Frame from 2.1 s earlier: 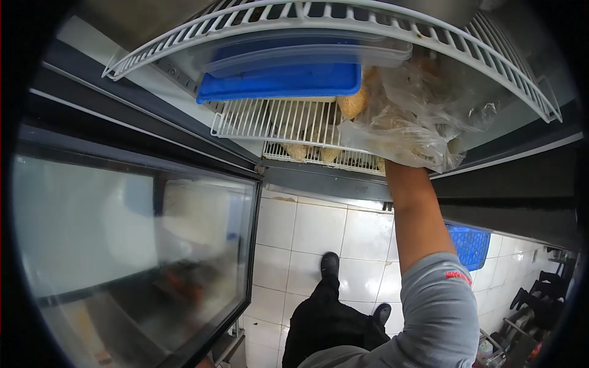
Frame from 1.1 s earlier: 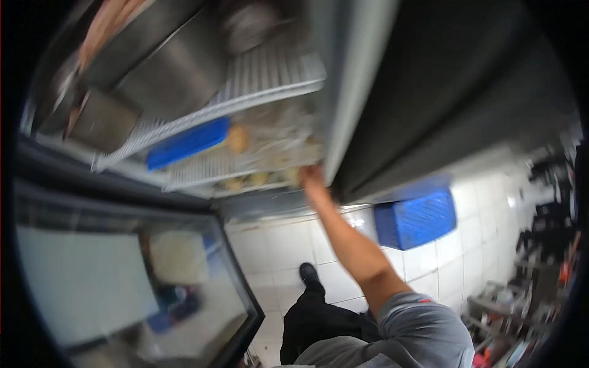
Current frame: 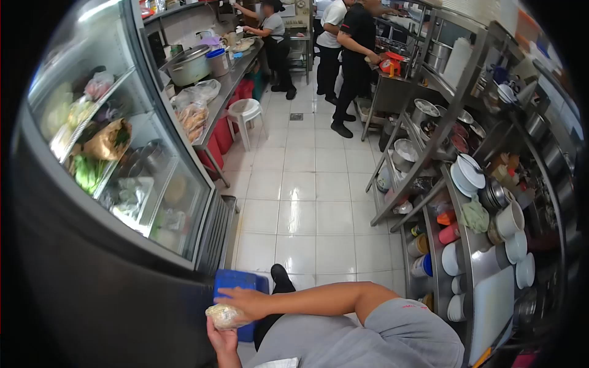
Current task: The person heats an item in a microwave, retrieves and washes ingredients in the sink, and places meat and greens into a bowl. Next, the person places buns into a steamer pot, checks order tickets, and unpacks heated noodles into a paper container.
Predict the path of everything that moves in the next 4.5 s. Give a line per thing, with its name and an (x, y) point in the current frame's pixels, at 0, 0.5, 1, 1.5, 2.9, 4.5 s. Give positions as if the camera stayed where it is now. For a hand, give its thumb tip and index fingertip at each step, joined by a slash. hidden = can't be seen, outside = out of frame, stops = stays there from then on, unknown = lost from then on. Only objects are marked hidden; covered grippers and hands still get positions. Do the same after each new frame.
wrapped pack of noodles: (225, 316) (212, 121) (174, 49) (166, 49) hidden hidden
left hand: (207, 315)/(216, 304) (183, 187)/(189, 188) (193, 126)/(196, 128) (188, 94)/(185, 96) (165, 60)/(156, 60) (257, 174)/(255, 185)
right hand: (239, 320)/(220, 300) (215, 121)/(214, 122) (174, 48)/(171, 50) (167, 47)/(163, 50) (160, 48)/(163, 50) (230, 178)/(230, 174)

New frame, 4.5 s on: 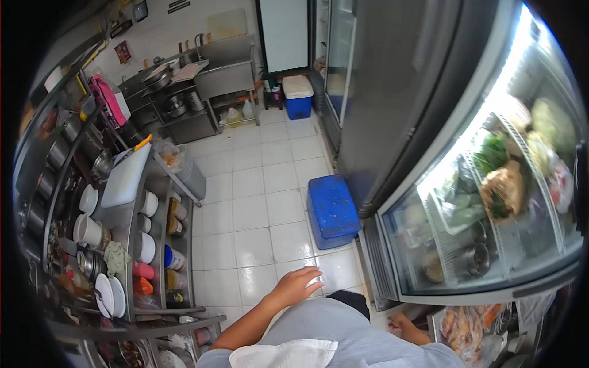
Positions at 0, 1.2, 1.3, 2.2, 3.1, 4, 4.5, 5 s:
clear plastic food container: hidden hidden hidden hidden (309, 46) (294, 77) (295, 84) (295, 84)
translucent plastic container lid: hidden hidden hidden hidden (307, 39) (294, 73) (284, 86) (284, 87)
left hand: (321, 280)/(321, 270) (210, 162)/(209, 165) (207, 127)/(208, 130) (263, 65)/(264, 64) (297, 33)/(299, 37) (282, 73)/(281, 74) (272, 81)/(272, 83) (272, 81)/(272, 85)
right hand: (384, 316)/(386, 320) (276, 109)/(280, 111) (292, 116)/(296, 119) (343, 32)/(345, 32) (308, 42)/(311, 42) (310, 73)/(313, 73) (304, 83)/(305, 83) (304, 86)/(307, 83)

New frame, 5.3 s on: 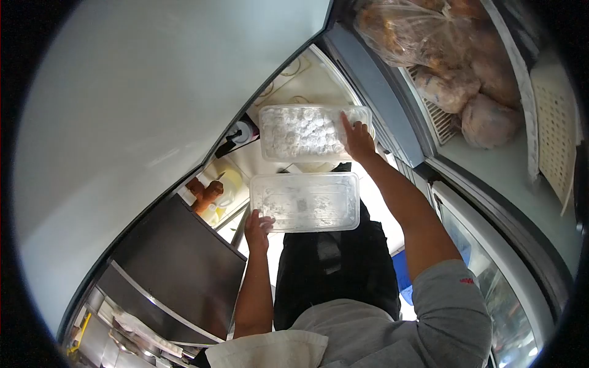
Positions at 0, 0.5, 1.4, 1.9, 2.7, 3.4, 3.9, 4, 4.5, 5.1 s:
clear plastic food container: (313, 133) (312, 130) (310, 127) (311, 128) (311, 128) (311, 128) (316, 131) (317, 130) (312, 145) (466, 7)
translucent plastic container lid: (305, 201) (301, 199) (296, 192) (296, 189) (296, 187) (309, 139) (314, 131) (314, 130) (307, 143) (431, 3)
handful of pale frozen meat pieces: hidden hidden (348, 108) (364, 127) (354, 127) (383, 137) (365, 148) (371, 147) (381, 160) (471, 253)
left hand: (254, 209)/(259, 209) (252, 206)/(257, 206) (248, 199)/(252, 199) (244, 199)/(250, 198) (244, 201)/(250, 200) (259, 159)/(258, 154) (269, 143)/(264, 139) (270, 135)/(266, 130) (251, 153)/(257, 149) (268, 52)/(298, 44)
right hand: (348, 141)/(345, 110) (344, 126)/(360, 105) (335, 116)/(350, 95) (374, 110)/(355, 106) (346, 130)/(347, 122) (373, 128)/(378, 116) (356, 142)/(367, 121) (363, 137)/(373, 120) (377, 152)/(366, 132) (488, 246)/(473, 203)

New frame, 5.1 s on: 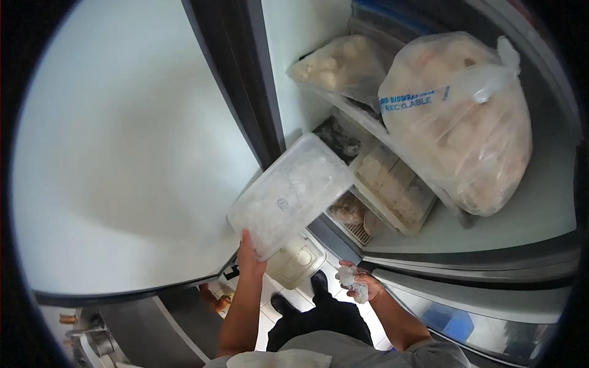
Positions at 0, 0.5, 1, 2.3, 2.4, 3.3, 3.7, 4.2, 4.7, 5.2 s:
clear plastic food container: (291, 197) (318, 160) hidden hidden hidden hidden hidden hidden hidden hidden
translucent plastic container lid: (290, 195) (315, 156) hidden hidden hidden hidden hidden hidden hidden hidden
handful of pale frozen meat pieces: (352, 283) (360, 284) (345, 297) (104, 336) (103, 335) (93, 330) (96, 334) (96, 329) (107, 324) (148, 314)
left hand: (246, 228)/(255, 222) (276, 183)/(282, 178) (286, 203)/(293, 191) outside outside (86, 330)/(90, 327) (94, 335)/(91, 332) (95, 333)/(90, 329) (99, 339)/(99, 337) (95, 337)/(96, 334)
right hand: (357, 275)/(343, 261) (361, 276)/(344, 262) (344, 290)/(328, 276) (99, 341)/(93, 328) (99, 341)/(94, 328) (87, 322)/(89, 324) (90, 324)/(91, 326) (92, 325)/(92, 328) (100, 321)/(103, 324) (148, 314)/(143, 308)

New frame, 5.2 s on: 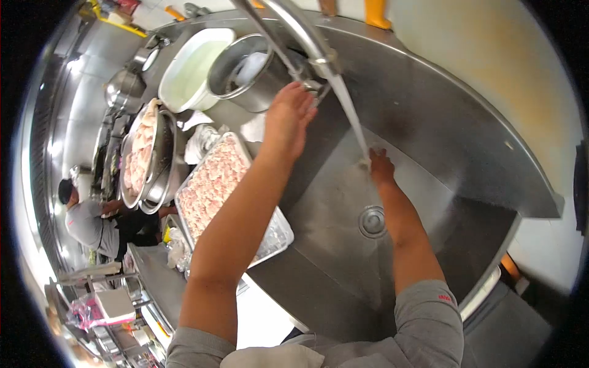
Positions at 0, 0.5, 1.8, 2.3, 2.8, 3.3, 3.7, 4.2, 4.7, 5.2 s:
handful of pale frozen meat pieces: (370, 161) (368, 203) (201, 292) (191, 291) (164, 341) (157, 350) (157, 352) outside outside outside
small steel mixing bowl: hidden hidden (143, 339) (143, 339) (143, 339) (142, 338) (141, 339) (154, 364) outside (169, 367)
left hand: (297, 86)/(301, 84) (317, 98)/(318, 89) (207, 366)/(211, 364) (158, 359)/(159, 359) (142, 341)/(143, 340) (139, 337)/(140, 336) (138, 338)/(139, 337) (156, 367)/(157, 366) outside outside
right hand: (371, 164)/(373, 149) (362, 191)/(360, 190) (195, 289)/(199, 291) (187, 287)/(190, 290) (160, 339)/(163, 339) (154, 348)/(155, 346) (154, 351)/(156, 348) outside/(146, 367) (161, 365)/(161, 363) (157, 363)/(157, 361)

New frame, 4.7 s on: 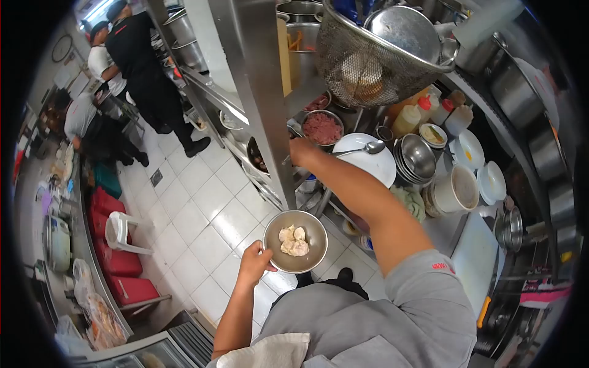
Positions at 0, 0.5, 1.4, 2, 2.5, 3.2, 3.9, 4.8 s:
handful of pale frozen meat pieces: (294, 241) (311, 217) (393, 266) (481, 282) (498, 277) (517, 280) (503, 279) (503, 279)
small steel mixing bowl: (295, 241) (312, 215) (393, 264) (483, 280) (500, 272) (519, 275) (506, 277) (507, 277)
handful of dark mushrooms: hidden (297, 140) (396, 261) (484, 277) (501, 269) (520, 273) (507, 273) (508, 273)
white food slices: hidden hidden hidden hidden (566, 172) (562, 258) (509, 285) (510, 283)
left hand: (271, 247)/(269, 251) (288, 221)/(288, 224) (367, 255)/(368, 256) (469, 272)/(465, 276) (488, 264)/(483, 267) (512, 263)/(510, 265) (499, 266)/(496, 269) (500, 267)/(497, 269)
right hand: (287, 153)/(285, 144) (294, 140)/(297, 136) (573, 199)/(573, 192) (569, 188)/(570, 177) (569, 182)/(568, 175) unknown

